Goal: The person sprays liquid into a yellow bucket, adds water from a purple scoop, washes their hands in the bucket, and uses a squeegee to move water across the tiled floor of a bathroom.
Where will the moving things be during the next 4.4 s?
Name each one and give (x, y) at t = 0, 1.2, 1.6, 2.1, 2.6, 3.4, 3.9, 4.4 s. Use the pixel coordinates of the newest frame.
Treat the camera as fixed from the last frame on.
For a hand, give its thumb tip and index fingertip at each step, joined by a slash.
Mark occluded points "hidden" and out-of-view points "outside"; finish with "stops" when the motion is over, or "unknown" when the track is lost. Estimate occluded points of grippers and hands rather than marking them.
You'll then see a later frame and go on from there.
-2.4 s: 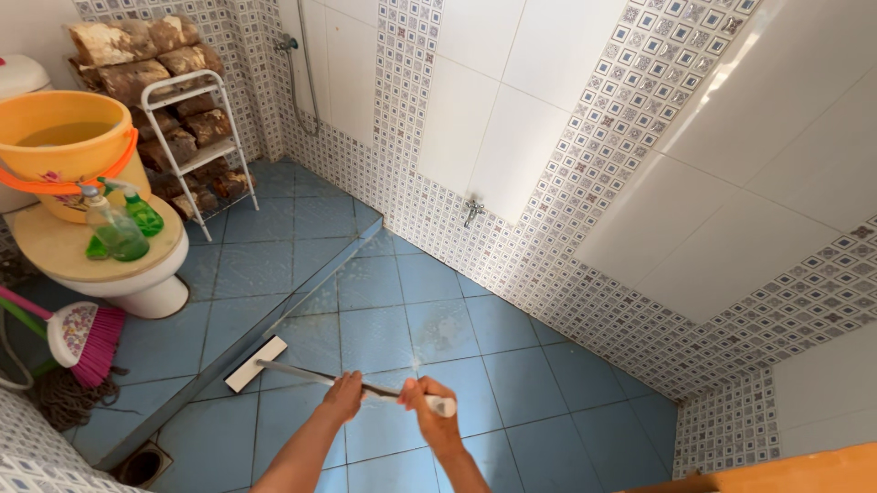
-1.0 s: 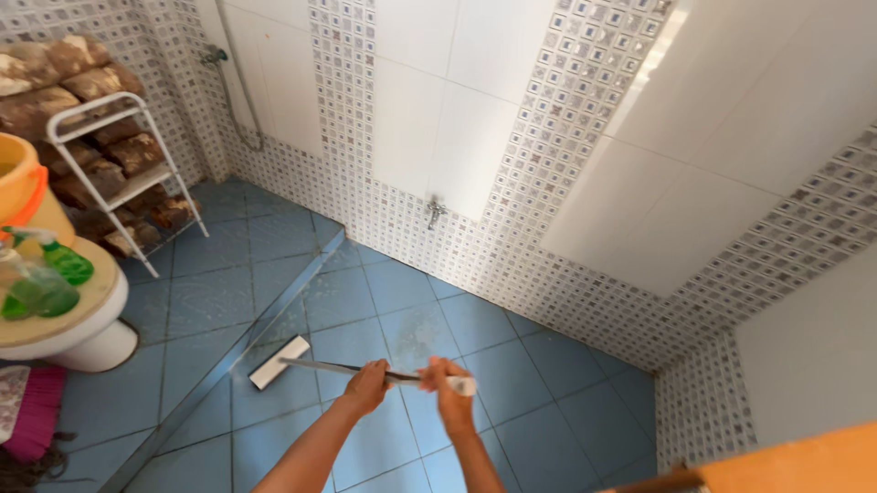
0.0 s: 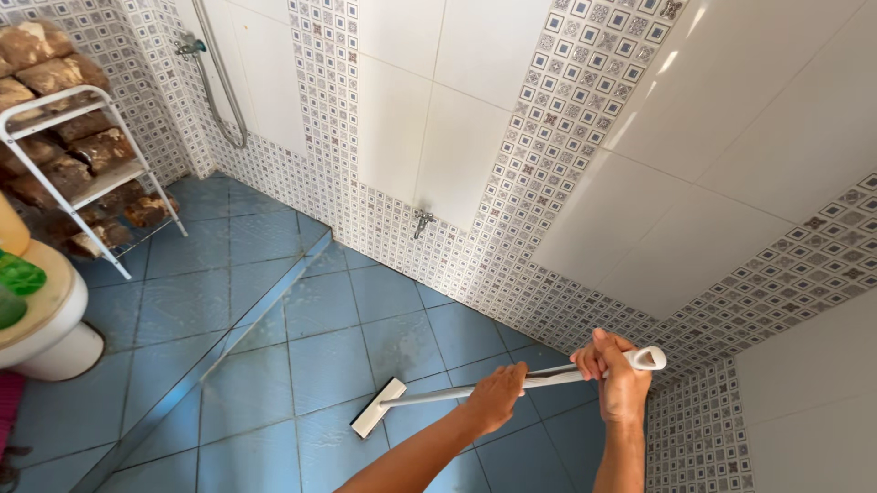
white long-handled floor squeegee: (463, 392) (406, 316) (461, 330) (409, 308) (353, 285) (360, 279) (398, 256) (381, 241)
left hand: (513, 394)/(519, 379) (442, 329)/(456, 315) (515, 349)/(521, 338) (442, 325)/(455, 318) (385, 310)/(385, 299) (394, 294)/(379, 280) (426, 280)/(420, 267) (405, 268)/(399, 256)
right hand: (598, 330)/(602, 366) (513, 278)/(511, 302) (600, 274)/(602, 309) (515, 279)/(515, 305) (425, 273)/(422, 295) (434, 242)/(440, 261) (464, 238)/(463, 254) (435, 228)/(433, 235)

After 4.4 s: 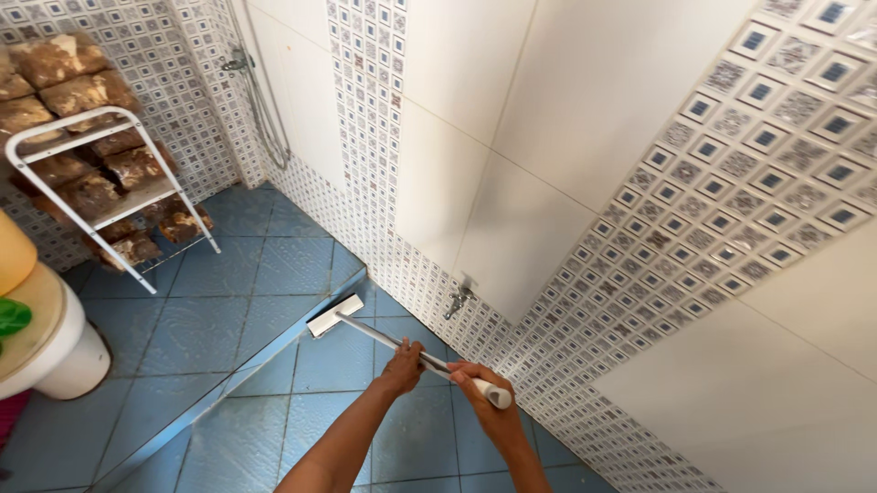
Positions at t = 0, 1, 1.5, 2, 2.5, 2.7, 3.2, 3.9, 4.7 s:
white long-handled floor squeegee: (395, 345) (457, 337) (428, 303) (505, 340) (507, 351) (459, 335) (449, 318) (523, 373) (410, 367)
left hand: (425, 366)/(422, 348) (491, 362)/(489, 343) (454, 325)/(451, 312) (541, 361)/(539, 347) (541, 370)/(547, 364) (476, 359)/(481, 345) (463, 346)/(468, 317) (554, 395)/(564, 378) (432, 383)/(442, 370)
right hand: (457, 374)/(454, 377) (576, 342)/(570, 370) (502, 312)/(494, 324) (620, 341)/(611, 359) (632, 368)/(623, 384) (551, 348)/(545, 358) (533, 320)/(532, 340) (691, 357)/(690, 391) (526, 375)/(517, 396)

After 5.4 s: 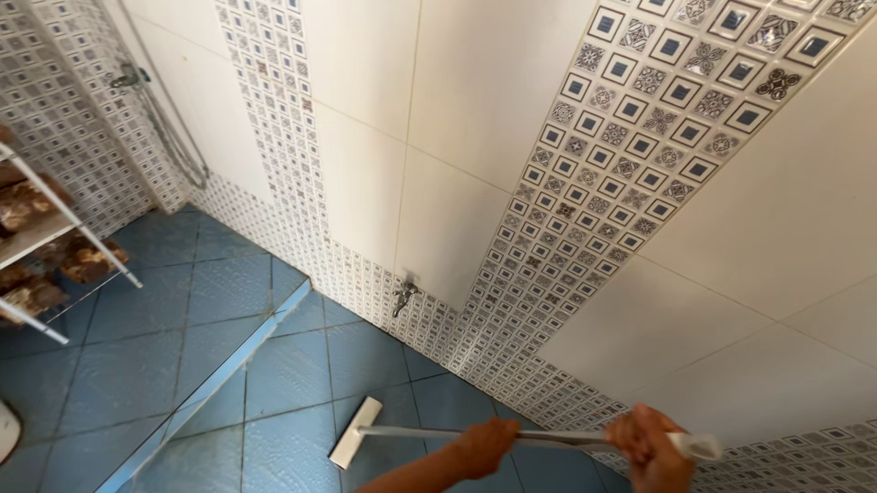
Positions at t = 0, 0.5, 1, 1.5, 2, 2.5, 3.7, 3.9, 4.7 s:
white long-handled floor squeegee: (463, 435) (327, 418) (369, 433) (463, 489) (276, 475) outside (323, 360) (338, 333) (324, 313)
left hand: (508, 451)/(510, 438) (371, 431)/(366, 398) (403, 437)/(415, 411) outside/(507, 484) (329, 474)/(329, 463) outside/(269, 489) (365, 365)/(364, 345) (380, 342)/(378, 326) (367, 320)/(360, 311)
right hand: (645, 409)/(648, 449) (445, 403)/(439, 432) (505, 405)/(503, 435) (661, 445)/outside (422, 451)/(416, 491) (337, 463)/outside (436, 312)/(441, 337) (446, 296)/(448, 319) (389, 300)/(397, 294)

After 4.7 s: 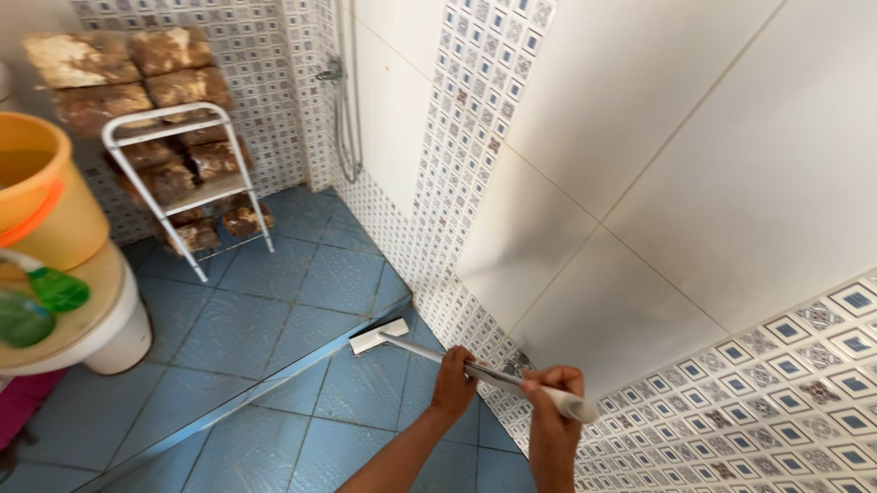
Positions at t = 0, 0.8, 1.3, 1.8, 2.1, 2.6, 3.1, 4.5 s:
white long-handled floor squeegee: (441, 357) (237, 376) (98, 448) (45, 473) (140, 431) (276, 365) (206, 399) (24, 386)
left hand: (472, 372)/(468, 361) (206, 353)/(202, 351) outside outside outside (127, 384)/(146, 400) outside/(0, 462) outside
right hand: (529, 384)/(540, 382) (184, 412)/(175, 374) (19, 483)/(12, 420) outside (94, 455)/(94, 440) (244, 391)/(246, 377) (149, 433)/(155, 420) (11, 346)/outside

